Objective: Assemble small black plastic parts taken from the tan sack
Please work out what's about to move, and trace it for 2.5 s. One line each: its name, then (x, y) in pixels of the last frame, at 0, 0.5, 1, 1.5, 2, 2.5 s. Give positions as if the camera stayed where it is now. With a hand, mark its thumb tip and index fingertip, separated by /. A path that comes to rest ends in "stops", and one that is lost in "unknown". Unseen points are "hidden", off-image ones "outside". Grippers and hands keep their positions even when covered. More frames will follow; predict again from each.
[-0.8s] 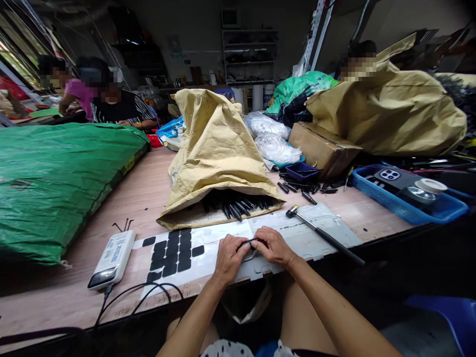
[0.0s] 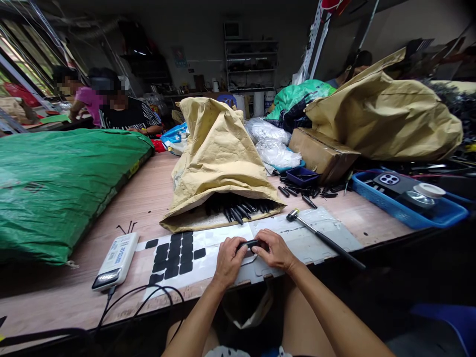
left hand: (246, 246)/(248, 246) (247, 247)/(249, 251) (246, 245)/(244, 259) (244, 243)/(247, 249) stops
right hand: (254, 248)/(258, 248) (252, 252)/(260, 255) (251, 255)/(258, 252) (252, 250)/(257, 249) (253, 246)/(260, 252) (259, 238)/(258, 241)

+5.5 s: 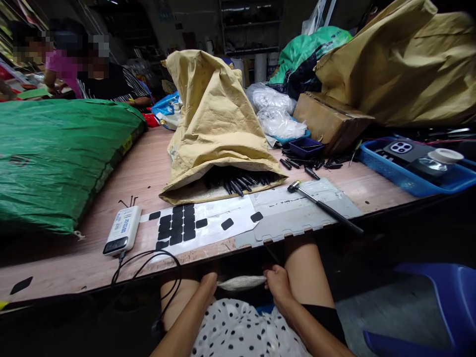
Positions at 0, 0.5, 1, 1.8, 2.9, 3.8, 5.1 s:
small hammer with black handle: (324, 207) (324, 207) (324, 207) (323, 207) (266, 236) (328, 213) (327, 209)
black plastic pen-shaped part: hidden hidden hidden (235, 192) (233, 219) (237, 218) (239, 216)

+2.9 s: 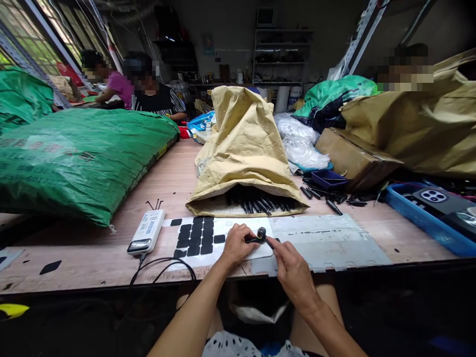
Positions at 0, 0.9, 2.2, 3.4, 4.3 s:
small hammer with black handle: (290, 266) (355, 253) stops
black plastic pen-shaped part: (252, 239) (256, 239) (259, 237) (261, 235) (262, 239)
right hand: (279, 251)/(268, 237) (332, 231)/(330, 224) (262, 239)/(268, 243) (263, 238)/(267, 241) (261, 243)/(266, 245)

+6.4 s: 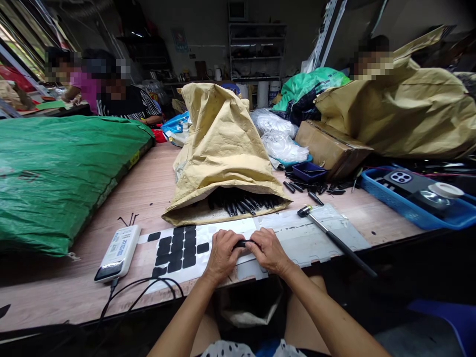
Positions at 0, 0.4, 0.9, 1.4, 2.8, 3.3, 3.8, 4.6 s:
left hand: (243, 247)/(245, 242) (243, 247)/(245, 243) (244, 247)/(245, 241) (243, 246)/(245, 242) (244, 247)/(246, 240) (244, 246)/(245, 240) (244, 245)/(245, 239) (266, 315)/(260, 299)
right hand: (248, 243)/(254, 250) (247, 244)/(252, 250) (246, 247)/(253, 250) (246, 247)/(253, 250) (247, 245)/(252, 247) (247, 244)/(252, 247) (248, 243)/(254, 248) (257, 237)/(254, 235)

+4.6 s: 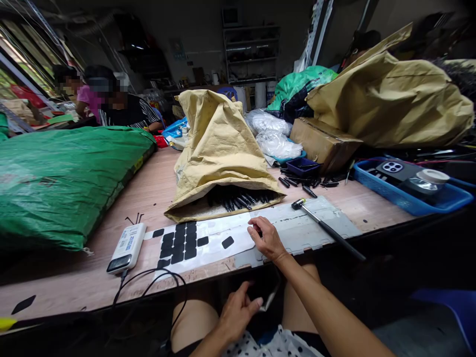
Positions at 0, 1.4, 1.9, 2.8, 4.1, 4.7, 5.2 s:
small hammer with black handle: (328, 230) (328, 230) (328, 230) (276, 258) (324, 233) stops
left hand: (262, 299)/(258, 286) (243, 236)/(241, 231) (241, 238)/(242, 233) (245, 239)/(245, 235) (243, 237)/(244, 233) (241, 237)/(244, 238) (241, 236)/(242, 241)
right hand: (250, 228)/(249, 226) (250, 233)/(248, 226) (269, 220)/(268, 213) (262, 244)/(254, 233) (259, 235)/(257, 227) (246, 240)/(252, 241) (246, 236)/(249, 242)

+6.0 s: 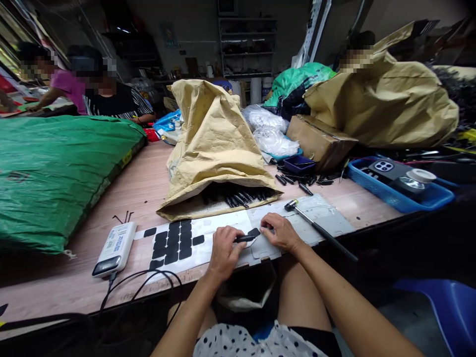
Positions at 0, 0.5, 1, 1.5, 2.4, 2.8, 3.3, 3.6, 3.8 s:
small hammer with black handle: (321, 231) (321, 231) (321, 231) (321, 231) (309, 234) (272, 255) (281, 254) (321, 230) (323, 230)
black plastic pen-shaped part: hidden hidden hidden (240, 199) (240, 232) stops
left hand: (244, 244)/(246, 242) (250, 292)/(248, 289) (241, 199)/(236, 196) (240, 206)/(242, 201) (241, 235)/(241, 230) (242, 236)/(241, 232) (241, 235)/(241, 232) (240, 232)/(242, 230) (239, 231)/(242, 230)
right hand: (264, 229)/(264, 229) (263, 228)/(264, 228) (265, 228)/(265, 229) (265, 228)/(265, 229) (293, 220)/(291, 220) (260, 242)/(248, 228) (268, 237)/(258, 224) (304, 216)/(301, 211) (307, 215)/(306, 211)

